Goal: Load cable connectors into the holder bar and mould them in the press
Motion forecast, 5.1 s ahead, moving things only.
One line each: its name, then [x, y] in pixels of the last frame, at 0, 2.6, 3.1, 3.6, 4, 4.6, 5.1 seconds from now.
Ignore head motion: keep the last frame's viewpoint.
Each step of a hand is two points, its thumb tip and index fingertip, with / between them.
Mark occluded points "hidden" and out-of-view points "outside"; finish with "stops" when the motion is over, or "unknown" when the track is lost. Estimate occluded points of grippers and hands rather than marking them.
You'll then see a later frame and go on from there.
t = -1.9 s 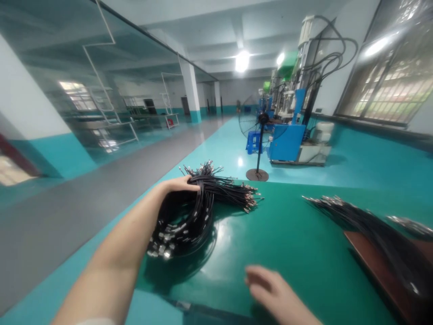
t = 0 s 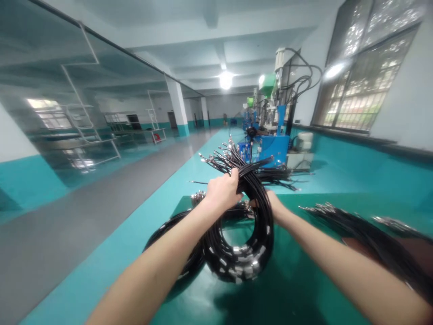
large coiled bundle of black cables: [244, 212] outside outside hidden hidden hidden hidden

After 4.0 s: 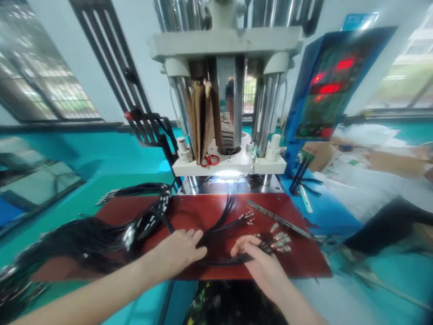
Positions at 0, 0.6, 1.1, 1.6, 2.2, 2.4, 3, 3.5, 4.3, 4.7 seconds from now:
small bunch of black cables with connectors: [213, 258] [190, 242] [191, 243] [184, 244] [187, 248] [187, 247] [187, 244] stops
metal connector holder bar: [279, 219] [279, 219] [279, 219] [269, 221] [267, 213] [268, 214] [264, 211] [270, 213] stops
left hand: [191, 252]/[200, 251] [249, 244]/[247, 241] [271, 228]/[268, 236] [260, 223]/[258, 218] [265, 235]/[265, 238] [265, 235]/[266, 239] [264, 233]/[266, 234] [266, 228]/[263, 229] [258, 215]/[256, 217] [262, 220]/[260, 222]
right hand: [247, 244]/[242, 246] [271, 210]/[261, 202] [263, 210]/[254, 205] [289, 242]/[282, 239] [274, 220]/[266, 223] [274, 222]/[267, 220] [269, 222]/[264, 219] [275, 223]/[270, 219] stops

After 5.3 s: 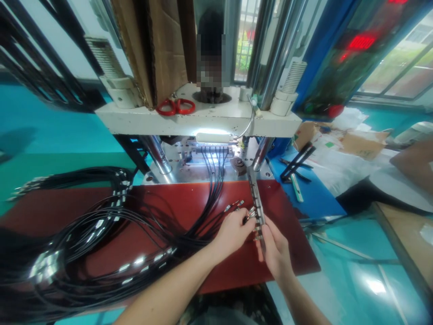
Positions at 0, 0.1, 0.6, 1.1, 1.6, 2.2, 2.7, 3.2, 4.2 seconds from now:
metal connector holder bar: [258, 209] [255, 209] [258, 211] [253, 210] [255, 212] [247, 211] [251, 212] [255, 214] [265, 222]
left hand: [254, 218]/[251, 226] [254, 218]/[250, 225] [243, 206]/[240, 207] [253, 215]/[249, 222] [241, 203]/[236, 208] [242, 202]/[236, 209] [240, 200]/[233, 210] unknown
right hand: [264, 224]/[258, 214] [261, 224]/[255, 214] [264, 224]/[258, 214] [261, 226]/[255, 214] [261, 225]/[256, 215] [255, 228]/[251, 215] [259, 227]/[255, 213] [263, 231]/[259, 217] [269, 243]/[266, 221]

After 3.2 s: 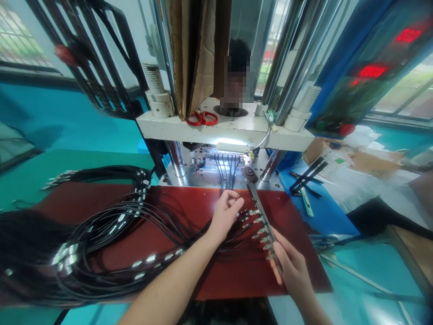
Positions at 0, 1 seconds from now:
metal connector holder bar: [265, 224] [275, 232]
right hand: [273, 242]/[268, 228] [280, 255]/[276, 233]

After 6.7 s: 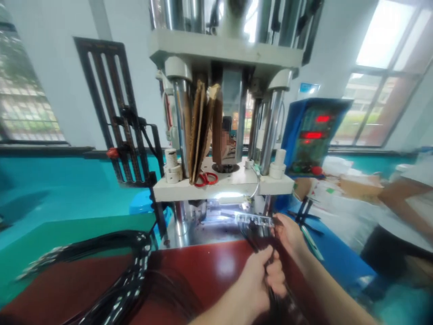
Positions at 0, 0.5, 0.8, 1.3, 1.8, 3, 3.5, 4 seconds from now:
small bunch of black cables with connectors: [269, 275] [264, 305] [260, 262] [269, 270] [274, 276] [114, 204] [123, 242] [123, 242]
metal connector holder bar: hidden outside outside outside outside outside [297, 309] [284, 287]
metal connector holder bar: [256, 219] [292, 250] [311, 275] [308, 280] stops
left hand: [270, 245]/[275, 256] outside [277, 245]/[279, 258] [280, 255]/[280, 257] [282, 258]/[283, 258] [16, 184]/[32, 188] unknown
right hand: [276, 215]/[275, 217] [329, 254]/[327, 256] [340, 291]/[336, 282] [334, 299]/[325, 300] outside/[432, 288] unknown

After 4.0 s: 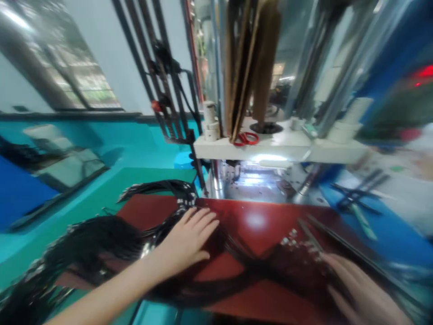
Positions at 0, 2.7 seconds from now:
small bunch of black cables with connectors: [227, 282] [212, 195]
left hand: [211, 251]/[220, 223] [235, 196]/[243, 190]

